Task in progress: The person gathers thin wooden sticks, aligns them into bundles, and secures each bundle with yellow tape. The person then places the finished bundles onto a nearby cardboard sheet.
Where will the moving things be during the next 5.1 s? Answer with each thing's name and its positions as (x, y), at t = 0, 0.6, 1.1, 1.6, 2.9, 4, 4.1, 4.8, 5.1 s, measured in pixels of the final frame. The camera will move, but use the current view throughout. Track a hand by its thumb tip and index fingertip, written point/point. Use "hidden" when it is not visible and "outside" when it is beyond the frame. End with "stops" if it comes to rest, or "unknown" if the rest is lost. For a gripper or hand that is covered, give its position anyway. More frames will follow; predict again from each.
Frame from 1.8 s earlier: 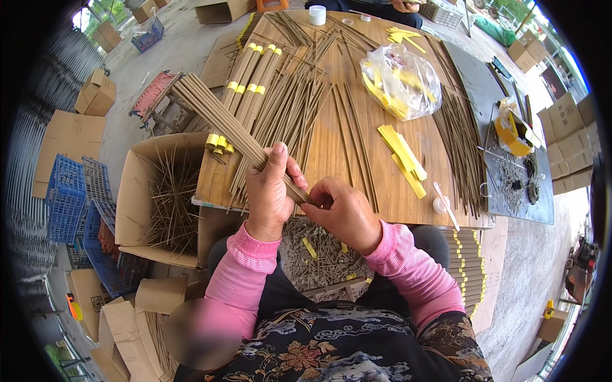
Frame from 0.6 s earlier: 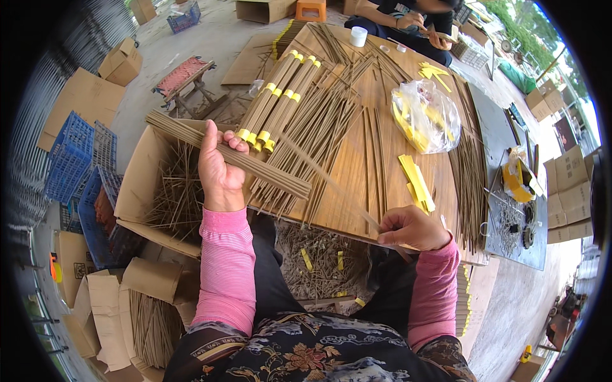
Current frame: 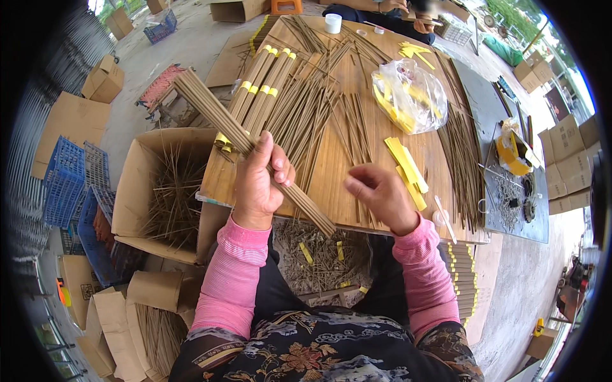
bundle of thin brown sticks: (256, 155) (264, 175) (258, 180) (293, 157) (344, 134) (363, 142) (359, 141) (352, 137) (330, 147)
left hand: (262, 134)/(269, 155) (237, 126)/(248, 145) (220, 131)/(236, 152) (352, 153)/(330, 160) (375, 157)/(356, 162) (383, 164)/(368, 165) (383, 164)/(369, 164) (378, 159)/(361, 161) (370, 157)/(350, 166)
right hand: (348, 189)/(353, 180) (293, 234)/(303, 228) (293, 242)/(300, 239) (302, 199)/(304, 190) (389, 130)/(341, 54) (443, 121)/(444, 111) (440, 121)/(443, 112) (400, 269)/(421, 242) (381, 220)/(390, 197)

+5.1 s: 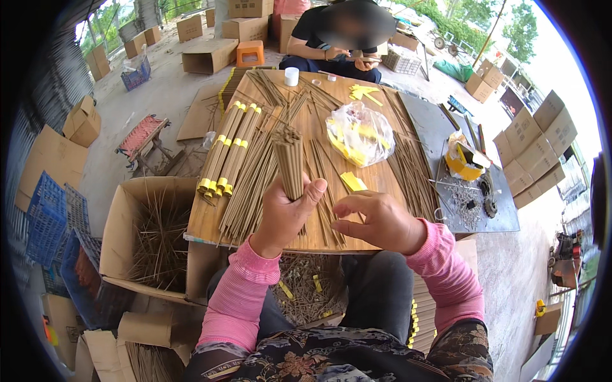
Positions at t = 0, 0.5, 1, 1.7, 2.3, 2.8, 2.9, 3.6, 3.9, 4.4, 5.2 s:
bundle of thin brown sticks: (293, 181) (283, 203) (268, 224) (268, 186) (281, 200) (384, 311) (384, 317) (377, 314) (373, 315) (376, 321) (347, 295)
left hand: (321, 184)/(308, 194) (282, 165)/(280, 184) (221, 150)/(227, 166) (282, 171)/(279, 178) (326, 223)/(319, 227) (375, 337)/(361, 332) (374, 342)/(361, 336) (362, 329)/(359, 316) (354, 334)/(347, 324) (351, 337)/(354, 343) (324, 313)/(333, 325)
right hand: (338, 230)/(342, 213) (284, 250)/(294, 255) (282, 265)/(288, 267) (283, 241)/(288, 239) (327, 274)/(322, 233) (416, 289)/(404, 303) (413, 294)/(405, 309) (406, 292)/(398, 301) (399, 295)/(397, 306) (389, 290)/(389, 306) (357, 251)/(358, 274)

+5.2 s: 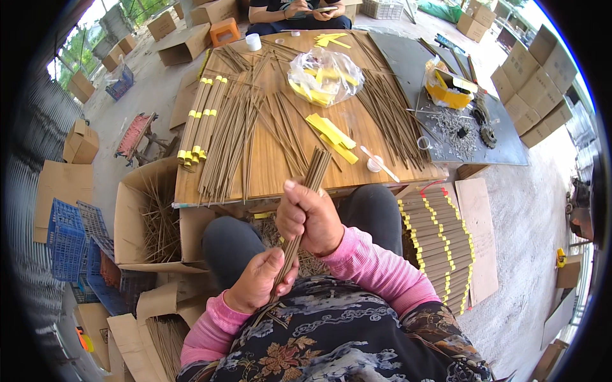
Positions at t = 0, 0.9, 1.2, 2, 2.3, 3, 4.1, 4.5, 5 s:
bundle of thin brown sticks: (296, 229) (268, 209) (269, 215) (282, 237) (282, 236) (282, 238) (290, 233) (297, 241) (307, 248)
yellow paper strip: hidden (326, 131) (314, 114) (276, 254) (276, 253) (279, 253) (278, 246) (272, 251) (276, 262)
left hand: (277, 249)/(296, 265) (255, 226)/(271, 239) (256, 227)/(275, 240) (269, 251)/(288, 244) (270, 253)/(287, 240) (268, 250)/(288, 261) (278, 256)/(287, 240) (279, 260)/(281, 232) (283, 266)/(286, 237)
right hand: (293, 179)/(300, 203) (324, 122)/(329, 118) (311, 110)/(311, 108) (279, 259)/(290, 261) (280, 259)/(292, 261) (281, 259)/(292, 265) (289, 262)/(293, 261) (295, 268)/(289, 264) (300, 282)/(289, 273)

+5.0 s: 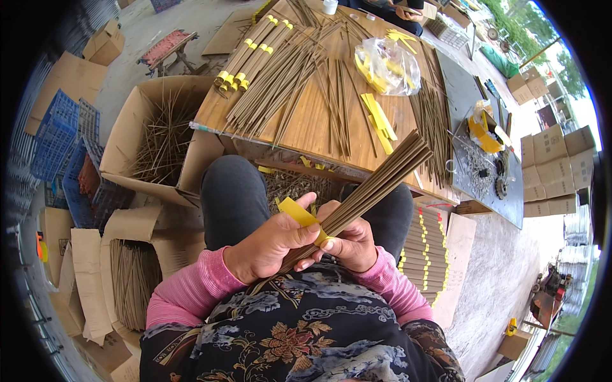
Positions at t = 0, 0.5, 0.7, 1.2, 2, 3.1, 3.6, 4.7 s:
bundle of thin brown sticks: (342, 215) (344, 215) (337, 208) (341, 207) (337, 204) (328, 190) (329, 192) (353, 194)
yellow paper strip: (304, 218) (308, 218) (302, 210) (304, 221) (314, 229) (312, 207) (313, 212) (325, 228)
left hand: (315, 225)/(314, 196) (319, 222)/(332, 234) (314, 219)/(326, 227) (317, 227)/(323, 229) (315, 238)/(320, 210) (309, 219)/(313, 187) (312, 228)/(317, 192) (317, 223)/(329, 220)
right hand: (327, 247)/(319, 234) (328, 246)/(317, 226) (325, 231)/(315, 208) (325, 216)/(324, 216) (320, 210)/(320, 214) (316, 213)/(319, 186) (320, 221)/(324, 194) (364, 160)/(351, 157)

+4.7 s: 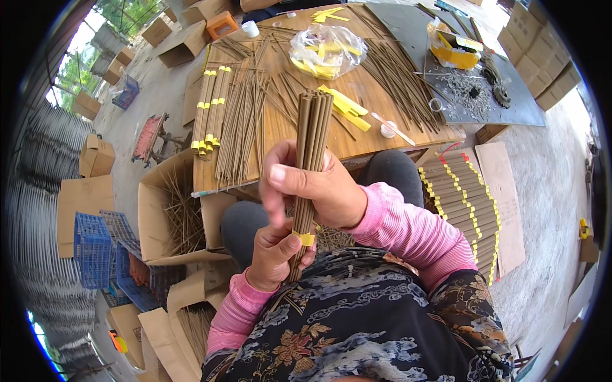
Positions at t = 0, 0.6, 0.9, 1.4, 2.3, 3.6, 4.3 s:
bundle of thin brown sticks: (304, 201) (307, 178) (257, 158) (258, 149) (236, 175) (237, 179) (232, 180)
yellow paper strip: (304, 238) (306, 216) (276, 184) (280, 170) (262, 198) (266, 206) (259, 203)
flat pale glue spatula: (393, 129) (393, 129) (393, 129) (382, 118) (291, 205) (297, 227) (284, 211)
left hand: (290, 238)/(310, 228) (301, 217)/(313, 209) (267, 189)/(281, 177) (270, 175)/(283, 157) (254, 203)/(268, 175) (254, 213)/(271, 182) (253, 214)/(265, 181)
right hand: (276, 176)/(277, 174) (289, 138)/(283, 151) (390, 120)/(402, 117) (395, 138)/(388, 139) (312, 218)/(300, 195) (326, 219)/(320, 235) (315, 222)/(302, 200)

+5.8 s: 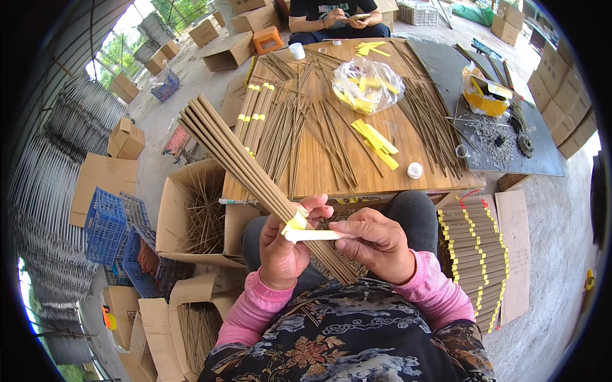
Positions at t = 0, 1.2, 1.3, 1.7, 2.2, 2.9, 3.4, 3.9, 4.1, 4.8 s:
bundle of thin brown sticks: (272, 197) (291, 180) (292, 182) (283, 196) (277, 202) (277, 200) (283, 214) (289, 219) (288, 232) (296, 232)
yellow paper strip: (295, 223) (315, 203) (317, 205) (314, 221) (300, 222) (297, 217) hidden hidden hidden hidden
flat pale glue spatula: (317, 235) (420, 169) stops
left hand: (286, 233)/(302, 204) (308, 210)/(318, 194) (309, 212)/(322, 195) (312, 230)/(320, 213) (312, 216)/(314, 210) (276, 189)/(263, 163) (282, 197)/(283, 180) (243, 161)/(260, 150) (234, 164)/(252, 155) (252, 179)/(275, 156)
right hand: (340, 248)/(333, 228) (419, 177)/(425, 170) (396, 197)/(399, 181) (318, 256)/(316, 239) (315, 244)/(319, 224) (318, 240)/(321, 227) (289, 248)/(292, 234) (290, 247)/(298, 244) (289, 254)/(297, 253) (296, 261)/(300, 253)

